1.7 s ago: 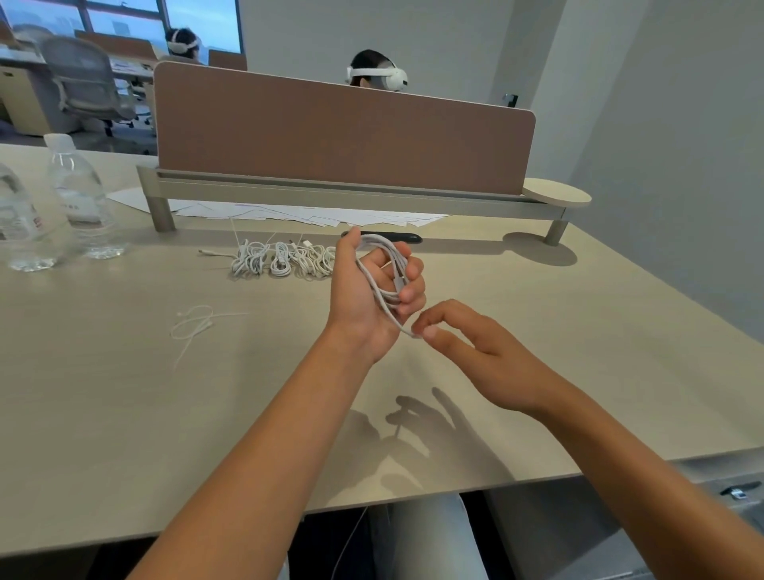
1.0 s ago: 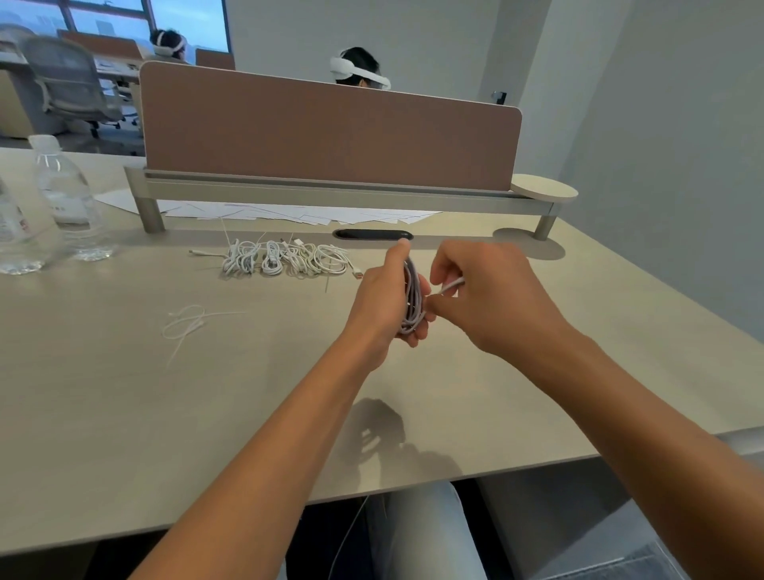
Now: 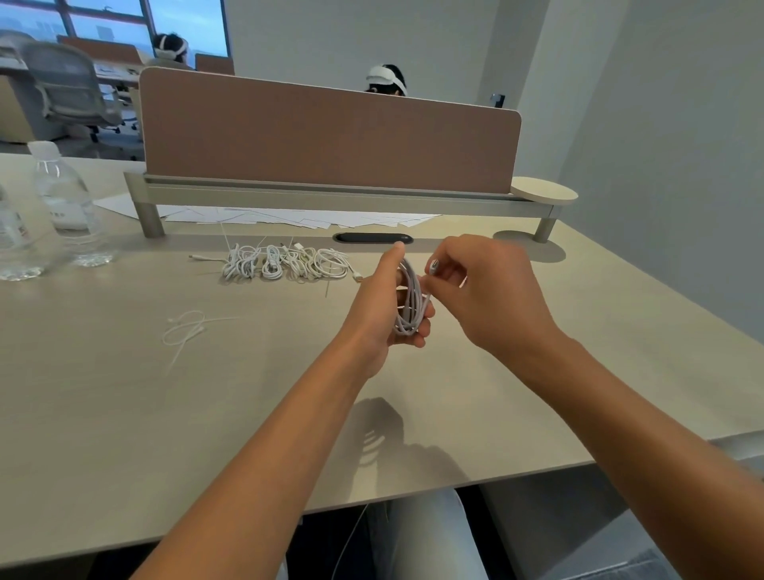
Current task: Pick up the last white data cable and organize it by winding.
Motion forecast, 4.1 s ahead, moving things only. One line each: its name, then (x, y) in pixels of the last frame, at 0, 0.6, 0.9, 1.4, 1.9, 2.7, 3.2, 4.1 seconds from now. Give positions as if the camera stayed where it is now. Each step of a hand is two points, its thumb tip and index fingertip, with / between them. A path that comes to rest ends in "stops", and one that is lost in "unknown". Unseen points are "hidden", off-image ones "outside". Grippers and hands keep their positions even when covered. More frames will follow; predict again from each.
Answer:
white data cable: (409, 297) (404, 304) (398, 307) (332, 346) (211, 389) (128, 389) (180, 379) (350, 374)
thin white cable tie: (196, 321) (196, 321) (196, 321) (196, 321) (196, 321) (185, 322) (263, 279) (413, 326)
left hand: (402, 246)/(431, 294) (385, 246)/(427, 307) (377, 252)/(416, 306) (311, 289)/(352, 342) (198, 337)/(238, 364) (104, 333)/(150, 367) (159, 321)/(202, 356) (337, 321)/(370, 358)
right hand: (425, 276)/(430, 275) (412, 272)/(413, 265) (400, 277)/(394, 260) (333, 309)/(328, 300) (219, 357)/(210, 352) (197, 318)/(193, 320) (259, 282)/(255, 281) (418, 323)/(412, 332)

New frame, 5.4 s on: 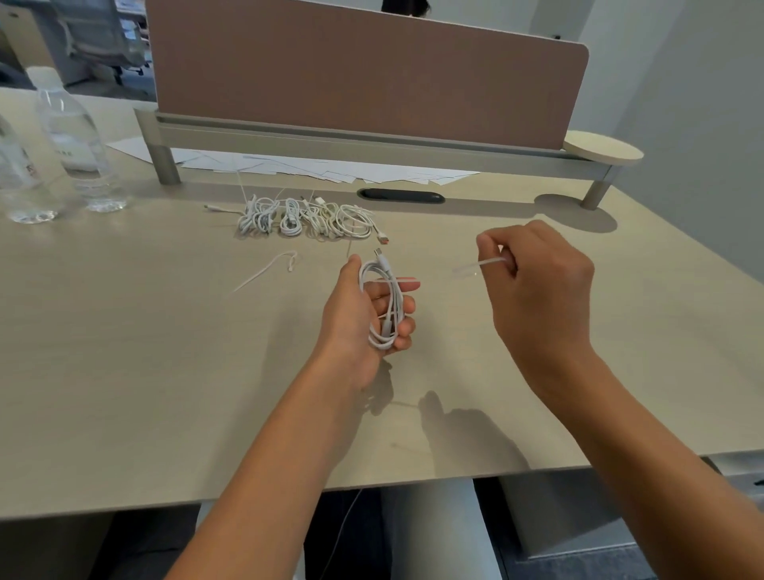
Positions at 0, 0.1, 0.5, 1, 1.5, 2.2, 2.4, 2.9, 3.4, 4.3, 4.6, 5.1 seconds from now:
white data cable: (383, 301) (386, 301) (393, 297) (388, 284) (374, 263) (382, 277) (384, 275) (382, 269) (386, 273) (398, 287) (410, 301) (404, 307)
thin white cable tie: (480, 263) (471, 267) (460, 261) (455, 248) (437, 273) (430, 249) (433, 249) (457, 286) (455, 286) (419, 282) (420, 319) (377, 261)
left hand: (361, 259)/(420, 291) (362, 258)/(417, 289) (372, 247)/(416, 282) (358, 242)/(401, 271) (336, 234)/(378, 252) (341, 227)/(412, 256) (345, 219)/(415, 249) (339, 223)/(408, 247) (344, 224)/(406, 251) (366, 243)/(421, 280) (387, 265)/(416, 309) (382, 257)/(413, 309)
right hand: (494, 239)/(490, 244) (486, 241)/(484, 246) (477, 241)/(476, 250) (477, 222)/(476, 231) (434, 269)/(426, 268) (440, 239)/(430, 242) (443, 239)/(434, 243) (448, 255)/(453, 253) (445, 251)/(450, 245) (426, 304)/(417, 277) (395, 265)/(390, 259) (384, 240)/(378, 251)

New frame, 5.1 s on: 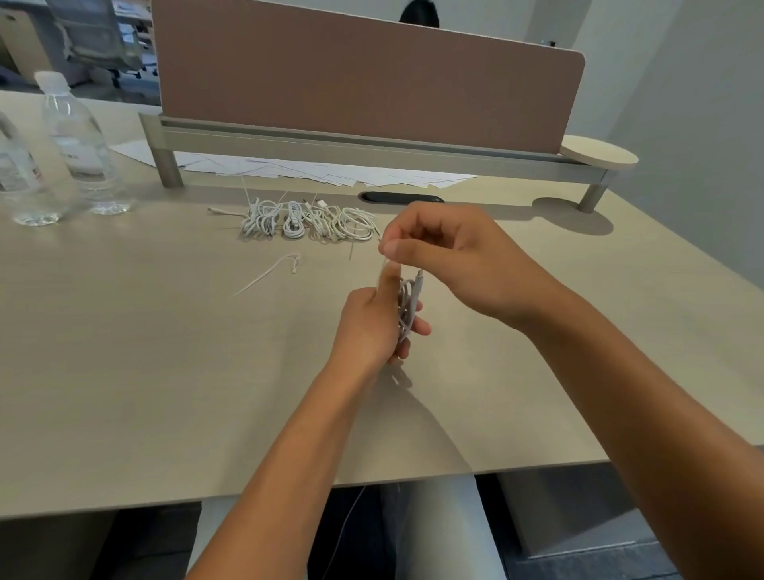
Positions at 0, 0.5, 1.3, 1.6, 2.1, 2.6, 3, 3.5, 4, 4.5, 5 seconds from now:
white data cable: (408, 307) (408, 320) (409, 313) (406, 316) (404, 310) (398, 310) (399, 314) (414, 328) (432, 342) (407, 348) (412, 357)
thin white cable tie: (386, 262) (405, 274) (412, 309) (407, 307) (408, 303) (407, 308) (406, 312) (412, 322) (428, 335) (408, 332) (417, 344)
left hand: (388, 259)/(417, 310) (373, 255)/(436, 316) (393, 265)/(434, 306) (400, 265)/(426, 305) (390, 259)/(426, 300) (384, 252)/(424, 306) (382, 262)/(428, 311) (408, 279)/(437, 336) (429, 273)/(442, 358) (396, 290)/(427, 349) (427, 307)/(430, 358)
right hand: (391, 242)/(385, 252) (428, 247)/(419, 256) (465, 298)/(448, 281) (414, 309)/(406, 303) (430, 292)/(426, 268) (428, 306)/(422, 319) (434, 304)/(430, 310) (430, 316)/(440, 321) (430, 299)/(428, 312) (400, 322)/(400, 320) (438, 343)/(426, 334)

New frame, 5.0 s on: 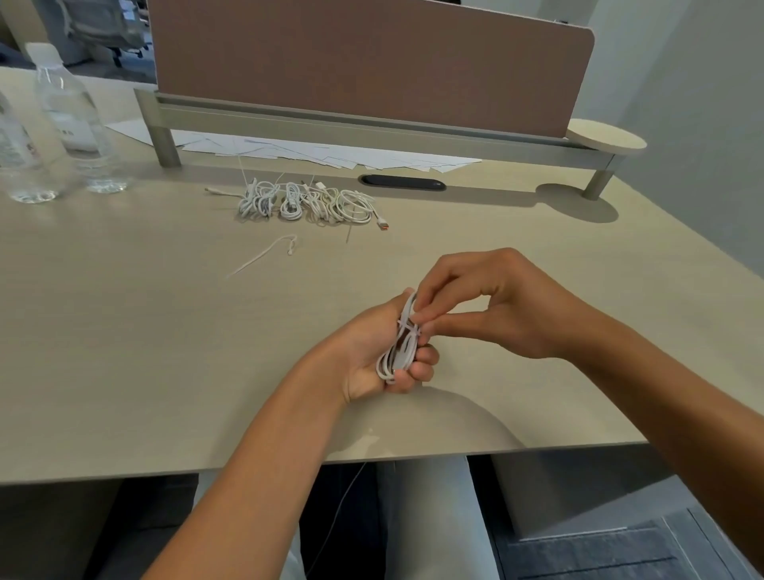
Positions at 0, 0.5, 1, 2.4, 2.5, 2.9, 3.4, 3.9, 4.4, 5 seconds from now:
white data cable: (402, 338) (407, 341) (409, 347) (452, 360) stops
thin white cable tie: (408, 325) (412, 334) (413, 341) (455, 338) (455, 341) (458, 339) (450, 335) stops
left hand: (421, 289)/(421, 340) (427, 307)/(429, 332) (430, 317)/(433, 338) (443, 330)/(449, 336) (443, 333)/(450, 335) (443, 335)/(450, 339) stops
right hand: (428, 324)/(417, 315) (427, 338)/(414, 327) (424, 336)/(416, 332) (464, 330)/(461, 336) (468, 330)/(463, 336) (474, 318)/(470, 329) (466, 327)/(455, 322) (464, 331)/(451, 325) (466, 340)/(458, 340) (463, 342)/(456, 344)

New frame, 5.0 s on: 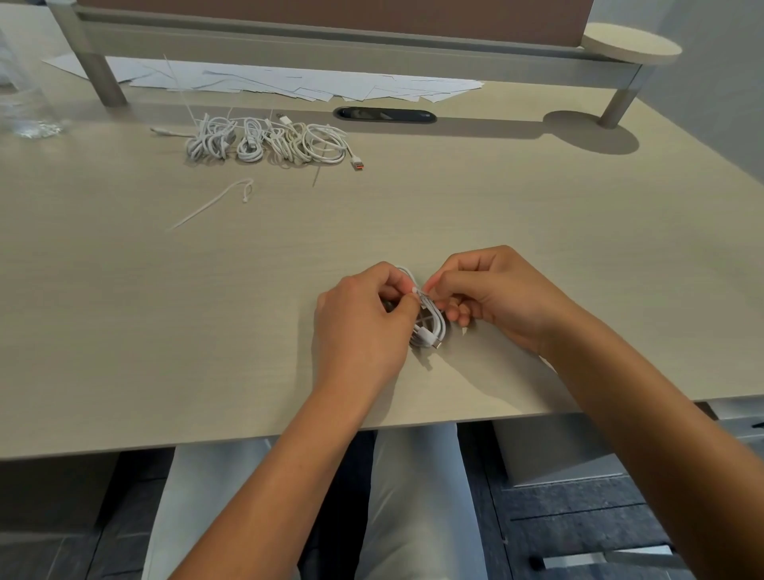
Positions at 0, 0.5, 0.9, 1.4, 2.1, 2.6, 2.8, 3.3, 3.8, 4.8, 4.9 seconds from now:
left hand: (413, 295)/(415, 297) (418, 293)/(418, 297) (419, 295)/(421, 297) (421, 294)/(421, 296) (422, 295)/(422, 298) (419, 295)/(424, 299) (420, 298)/(430, 302) (410, 298)/(421, 300) (409, 290)/(422, 298) (407, 295)/(409, 322) (406, 292)/(401, 319)
right hand: (437, 296)/(428, 299) (435, 296)/(432, 300) (438, 293)/(438, 301) (437, 293)/(436, 300) (442, 292)/(435, 299) (439, 299)/(443, 278) (437, 302)/(440, 284) (437, 301)/(437, 292) (432, 299)/(432, 295) stops

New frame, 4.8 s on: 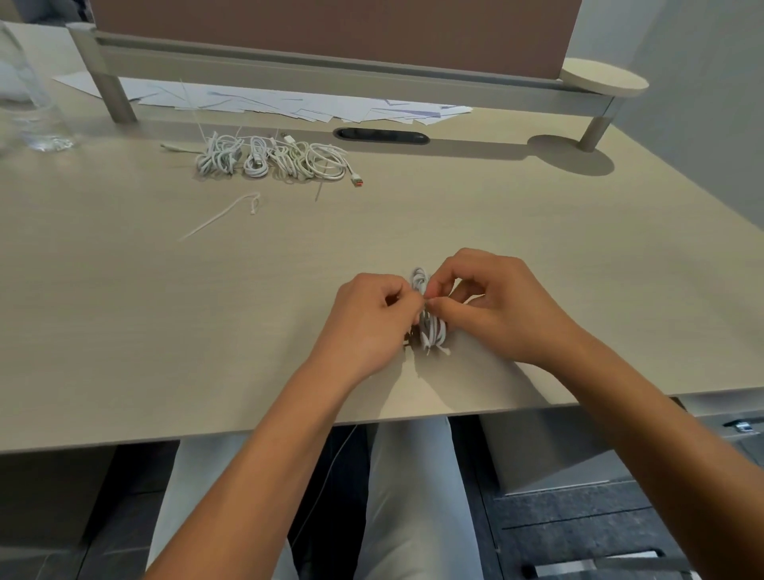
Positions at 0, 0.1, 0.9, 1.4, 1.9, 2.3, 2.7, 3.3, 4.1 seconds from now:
white data cable: (426, 315) (426, 315) (434, 319) (429, 321) (421, 324) (437, 320) (418, 328) (397, 331) (381, 160)
thin white cable tie: (425, 301) (424, 299) (432, 305) (428, 310) (421, 320) (431, 303) (411, 307) (392, 322) (366, 127)
left hand: (407, 299)/(409, 324) (406, 297)/(402, 321) (412, 295)/(410, 316) (408, 297)/(391, 321) (388, 308)/(378, 337) (414, 295)/(423, 319) (398, 296)/(380, 315) (373, 298)/(366, 325) (342, 157)/(341, 180)
right hand: (435, 305)/(432, 301) (434, 304)/(430, 303) (442, 309)/(439, 306) (434, 310)/(433, 315) (437, 322)/(433, 325) (441, 310)/(437, 309) (418, 313)/(412, 316) (397, 326)/(398, 327) (389, 160)/(387, 164)

